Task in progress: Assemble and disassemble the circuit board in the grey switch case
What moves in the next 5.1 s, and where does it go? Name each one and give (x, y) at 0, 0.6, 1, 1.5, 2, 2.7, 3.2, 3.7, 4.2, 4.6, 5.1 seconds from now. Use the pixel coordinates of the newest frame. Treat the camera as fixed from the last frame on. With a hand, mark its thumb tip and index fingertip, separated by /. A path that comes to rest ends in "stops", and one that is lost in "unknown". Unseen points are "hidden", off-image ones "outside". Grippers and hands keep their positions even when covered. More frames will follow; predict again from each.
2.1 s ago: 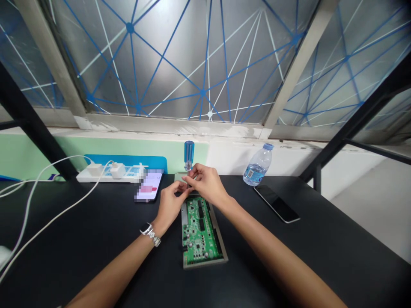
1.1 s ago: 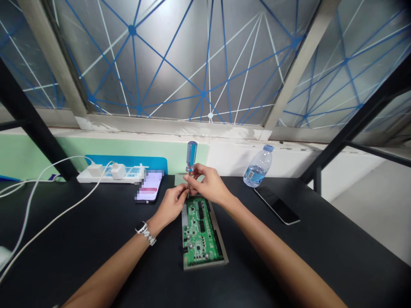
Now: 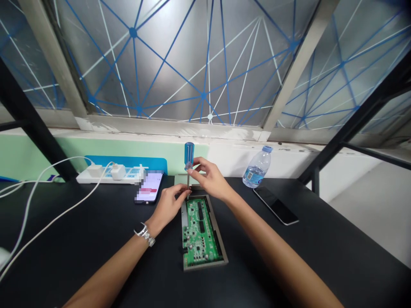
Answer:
blue-handled screwdriver: (189, 169) (190, 169) (189, 169) (189, 170) (189, 169) (191, 169) (191, 169) (193, 168) (218, 171) (226, 190) (232, 192)
left hand: (190, 190)/(193, 192) (191, 191)/(194, 192) (190, 191)/(194, 192) (190, 191)/(195, 191) (190, 191)/(195, 187) (189, 191)/(195, 190) (189, 191)/(194, 191) (183, 197)/(190, 198) (167, 201)/(169, 203) (163, 207)/(164, 211) (182, 200)/(181, 206)
right hand: (188, 171)/(189, 166) (191, 175)/(189, 169) (191, 174)/(189, 169) (191, 175)/(191, 169) (188, 172)/(194, 169) (188, 171)/(196, 171) (187, 172)/(196, 172) (190, 171)/(192, 171) (217, 172)/(216, 174) (222, 189)/(226, 187) (224, 191)/(234, 190)

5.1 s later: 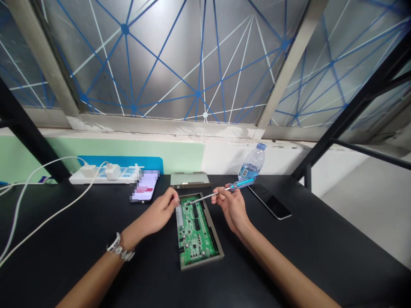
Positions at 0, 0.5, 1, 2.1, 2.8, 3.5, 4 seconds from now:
blue-handled screwdriver: (227, 189) (231, 189) (231, 190) (210, 157) (205, 165) stops
small metal screw: (178, 202) (186, 201) (187, 200) hidden hidden hidden hidden
left hand: (178, 198)/(176, 204) (186, 196)/(181, 205) (187, 195)/(181, 204) (198, 194)/(199, 198) (196, 196)/(198, 199) (205, 190)/(203, 190) (202, 189)/(207, 189)
right hand: (219, 188)/(228, 187) (222, 187)/(231, 187) (221, 188)/(230, 188) (205, 165)/(210, 160) (201, 173)/(202, 167) (200, 176)/(200, 172) (198, 178)/(199, 177)

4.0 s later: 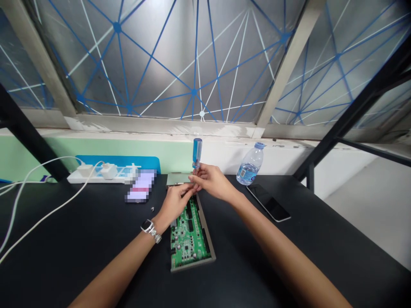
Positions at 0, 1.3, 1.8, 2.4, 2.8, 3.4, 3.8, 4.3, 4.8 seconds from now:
right hand: (190, 178)/(192, 177) (191, 180)/(190, 176) (189, 179)/(193, 180) (187, 179)/(194, 178) (192, 179)/(187, 178) (189, 177)/(197, 179) (191, 178)/(193, 180) (193, 172)/(195, 169) (193, 171)/(201, 170)

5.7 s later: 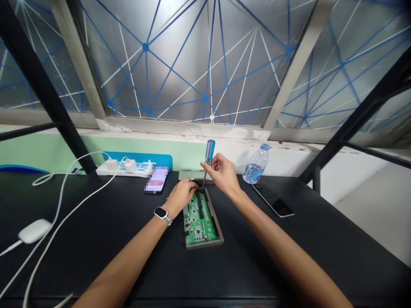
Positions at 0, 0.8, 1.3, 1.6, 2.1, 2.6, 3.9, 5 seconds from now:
blue-handled screwdriver: (207, 163) (245, 185) (235, 190) stops
grey switch case with green circuit board: (200, 217) (203, 230) (203, 218) stops
left hand: (195, 188)/(200, 189) (219, 226)/(209, 212) (193, 198)/(183, 204) (172, 199)/(170, 197) (167, 200)/(169, 201) (169, 198)/(174, 196) (168, 202)/(170, 201) (195, 200)/(194, 203)
right hand: (203, 163)/(212, 167) (249, 172)/(248, 181) (239, 178)/(237, 186) (227, 185)/(233, 187) (226, 186)/(232, 188) (227, 186)/(232, 187) stops

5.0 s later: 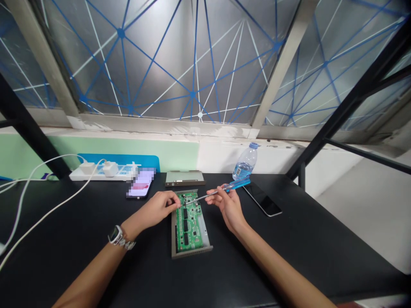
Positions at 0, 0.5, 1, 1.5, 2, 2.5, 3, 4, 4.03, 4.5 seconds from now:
blue-handled screwdriver: (222, 191) (223, 191) (223, 191) (224, 190) (223, 190) (225, 188) (212, 159) (198, 163) stops
small metal screw: (180, 204) (182, 204) (183, 205) (183, 199) (183, 198) (183, 196) hidden hidden hidden hidden
left hand: (181, 205)/(180, 208) (182, 204)/(182, 207) (183, 203)/(182, 208) (183, 197)/(182, 202) (181, 197)/(181, 201) (183, 195)/(181, 200) (190, 191)/(191, 194) (185, 189)/(195, 191) (185, 190)/(195, 191) (200, 186)/(197, 184)
right hand: (217, 186)/(222, 188) (218, 186)/(224, 188) (218, 186)/(223, 189) (221, 186)/(224, 189) (219, 186)/(223, 189) (222, 186)/(224, 188) (205, 159)/(210, 160) (194, 168)/(194, 167) stops

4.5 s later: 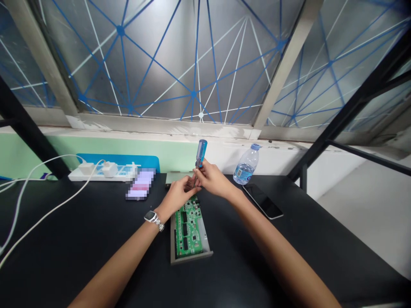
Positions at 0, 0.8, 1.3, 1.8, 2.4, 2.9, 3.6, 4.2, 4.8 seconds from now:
right hand: (193, 171)/(196, 171) (193, 175)/(190, 173) (191, 175)/(198, 174) (195, 176)/(190, 173) (191, 176)/(196, 176) (193, 176)/(192, 176) (192, 174)/(192, 174) (195, 167)/(195, 162) (194, 168)/(203, 169)

